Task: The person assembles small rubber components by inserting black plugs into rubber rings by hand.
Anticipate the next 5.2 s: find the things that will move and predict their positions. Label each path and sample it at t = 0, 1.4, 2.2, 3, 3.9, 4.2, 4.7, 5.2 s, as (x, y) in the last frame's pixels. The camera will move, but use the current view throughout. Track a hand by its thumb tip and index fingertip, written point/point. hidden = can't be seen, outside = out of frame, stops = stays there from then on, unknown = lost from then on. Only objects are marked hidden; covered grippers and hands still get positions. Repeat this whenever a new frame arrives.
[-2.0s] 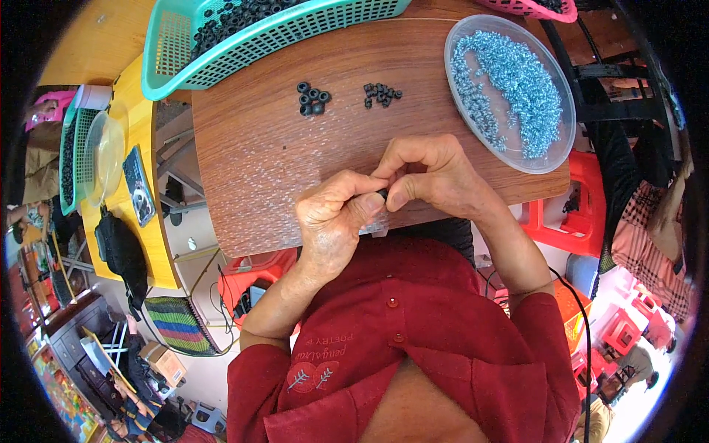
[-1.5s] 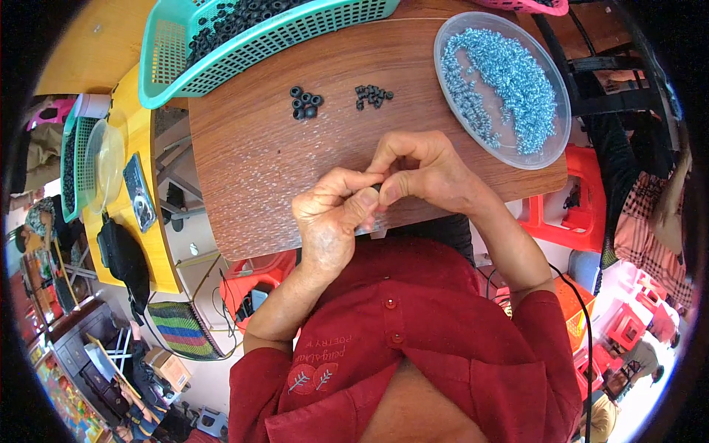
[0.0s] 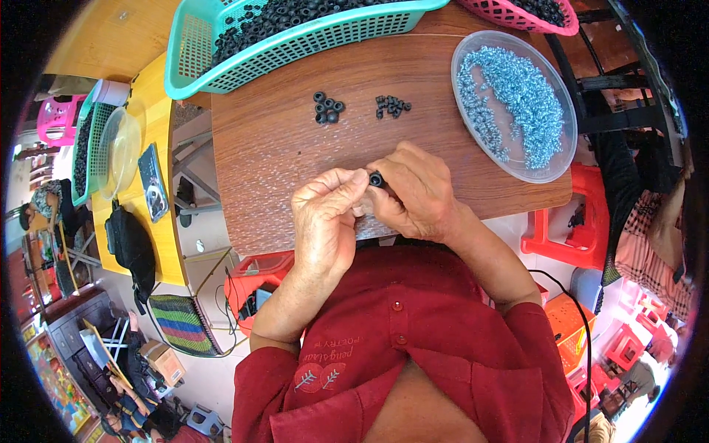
black rubber ring: (321, 119) (338, 145) (359, 160) (367, 160) (391, 169) (389, 176) (370, 166) (369, 164)
small black plug: (408, 106) (408, 106) (408, 106) (408, 106) (408, 106) (408, 106) (408, 106) (394, 135)
small translucent blue bead: hidden hidden hidden hidden (414, 175) (396, 175) (371, 167) (370, 165)
left hand: (355, 176)/(360, 180) (335, 150)/(338, 138) (357, 166)/(358, 151) (358, 163)/(362, 153) (388, 176)/(390, 159) (387, 186)/(388, 166) (365, 173)/(371, 161) (362, 169)/(367, 157)
right hand: (369, 194)/(379, 175) (407, 141)/(406, 124) (416, 128)/(413, 117) (529, 144)/(531, 139) (427, 183)/(427, 181) (404, 180)/(405, 188) (391, 161)/(398, 164) (412, 122)/(417, 115)

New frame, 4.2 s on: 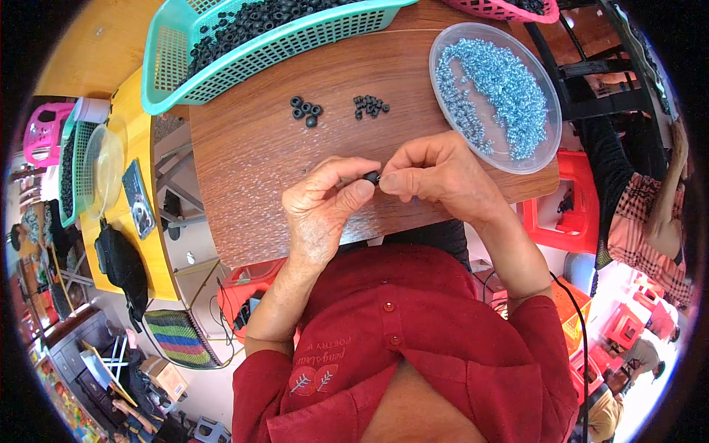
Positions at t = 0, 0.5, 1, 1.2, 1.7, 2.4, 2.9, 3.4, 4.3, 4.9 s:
black rubber ring: (371, 178) (352, 170) (351, 168) (340, 162) (352, 165) (372, 167) (366, 174) (367, 175) (370, 172) (374, 177)
small black plug: (385, 109) (385, 109) (374, 137) (368, 151) (375, 158) (385, 169) (376, 175) (377, 175) hidden hidden
small translucent blue bead: (379, 177) (353, 170) (352, 168) (341, 163) (353, 166) hidden hidden hidden hidden hidden
left hand: (370, 188)/(370, 168) (347, 176)/(353, 164) (344, 172)/(348, 159) (340, 167)/(341, 154) (345, 170)/(349, 158) (365, 175)/(366, 157) (363, 182)/(361, 161) (365, 184)/(362, 164) (368, 179)/(370, 162) (369, 184)/(369, 172)
right hand: (387, 181)/(389, 189) (373, 162)/(380, 165) (393, 121)/(398, 113) (384, 162)/(389, 155) (381, 188)/(379, 164) (396, 177)/(395, 165) (386, 182)/(384, 169) (386, 183)/(383, 171) (388, 182)/(381, 164) (386, 188)/(381, 170)

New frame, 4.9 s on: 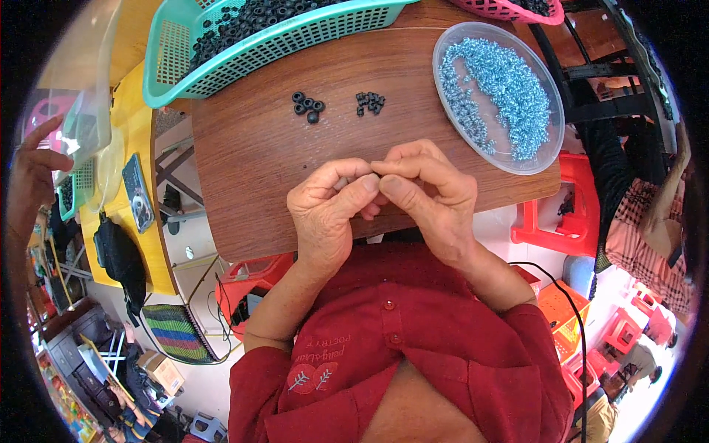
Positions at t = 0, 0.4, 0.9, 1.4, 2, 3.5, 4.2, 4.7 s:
black rubber ring: (374, 175) (372, 177) (373, 180) (369, 179) (373, 173) (356, 166) (372, 163) (458, 96)
left hand: (369, 182)/(370, 169) (377, 186)/(370, 170) (388, 186)/(373, 170) (379, 188)/(369, 165) (375, 185)/(372, 167) (334, 329)/(368, 308) outside outside
right hand: (387, 186)/(382, 168) (387, 173)/(377, 172) (387, 174)/(377, 192) (389, 169)/(376, 194) (387, 168)/(394, 185) (364, 154)/(354, 180) (385, 145)/(370, 179) (478, 79)/(457, 105)

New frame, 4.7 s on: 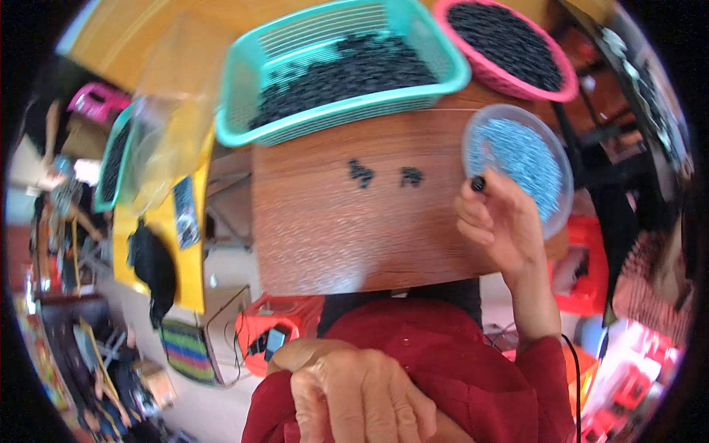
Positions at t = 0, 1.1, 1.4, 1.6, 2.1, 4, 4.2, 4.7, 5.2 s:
black rubber ring: (354, 164) (356, 163) (357, 165) (353, 163) (338, 176) (404, 239) (404, 238) (406, 235) (417, 239)
left hand: outside (350, 165)/(355, 154) (351, 169)/(356, 159) (347, 168)/(349, 159) (331, 179)/(341, 167) (400, 238)/(407, 231) (400, 239)/(407, 232) (402, 234)/(409, 228) (413, 242)/(417, 230)
right hand: (493, 170)/(476, 191) (507, 141)/(504, 130) (491, 165)/(490, 156) (479, 179)/(478, 171) (461, 271)/(460, 265) (513, 202)/(511, 195) (512, 203)/(508, 196) (512, 208)/(518, 203) (430, 244)/(438, 238)

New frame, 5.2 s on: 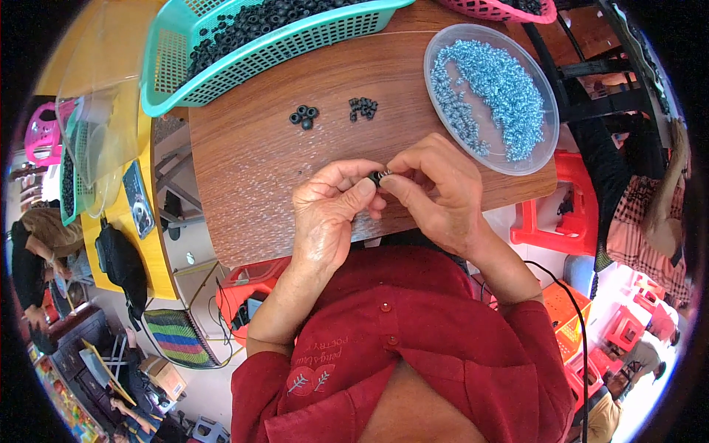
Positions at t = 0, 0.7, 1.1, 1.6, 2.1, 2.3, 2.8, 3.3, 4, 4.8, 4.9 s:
black rubber ring: (374, 178) (351, 177) (336, 177) (336, 174) (344, 175) (343, 172) (349, 174) (352, 173) (353, 185) (349, 168) (352, 169)
small black plug: (353, 116) (353, 116) (353, 129) (351, 148) (350, 171) (361, 161) (358, 170) hidden hidden hidden hidden
small translucent blue bead: (383, 174) (353, 175) (338, 175) (338, 173) (343, 171) (345, 171) hidden hidden hidden hidden hidden
left hand: (370, 182)/(373, 167) (346, 180)/(350, 168) (329, 180)/(336, 169) (330, 178)/(335, 165) (340, 178)/(342, 163) (339, 177)/(341, 161) (345, 181)/(345, 162) (350, 182)/(348, 164) (356, 190)/(352, 177) (334, 167)/(344, 162) (333, 166)/(345, 165)
right hand: (391, 182)/(400, 174) (387, 172)/(376, 152) (354, 131)/(355, 121) (358, 144)/(362, 141) (360, 175)/(347, 166) (368, 172)/(360, 160) (363, 179)/(357, 165) (368, 173)/(365, 169) (360, 183)/(358, 175) (359, 189)/(357, 158) (360, 188)/(360, 159)

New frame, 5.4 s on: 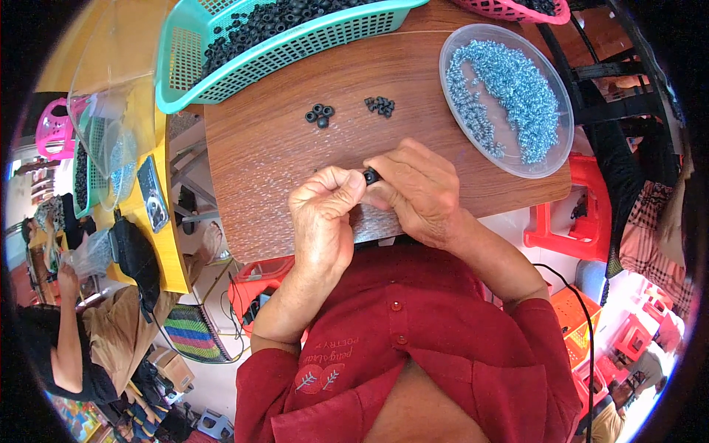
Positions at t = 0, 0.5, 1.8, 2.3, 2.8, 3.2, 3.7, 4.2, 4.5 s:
black rubber ring: (371, 175) (366, 185) (348, 186) (351, 187) (359, 196) (364, 198) (362, 198) (361, 188) (363, 187)
left hand: (360, 179)/(361, 184) (344, 184)/(346, 189) (338, 189)/(344, 179) (351, 196)/(342, 178) (358, 205)/(349, 193) (361, 197)/(361, 192) (349, 183)/(359, 196) (358, 188)/(353, 186) (360, 189)/(355, 182)
right hand: (373, 195)/(376, 167) (366, 195)/(368, 172) (355, 197)/(350, 168) (364, 190)/(366, 184) (370, 203)/(375, 194) (381, 205)/(378, 197) (378, 207)/(379, 192) (369, 205)/(381, 204) (376, 190)/(376, 208)

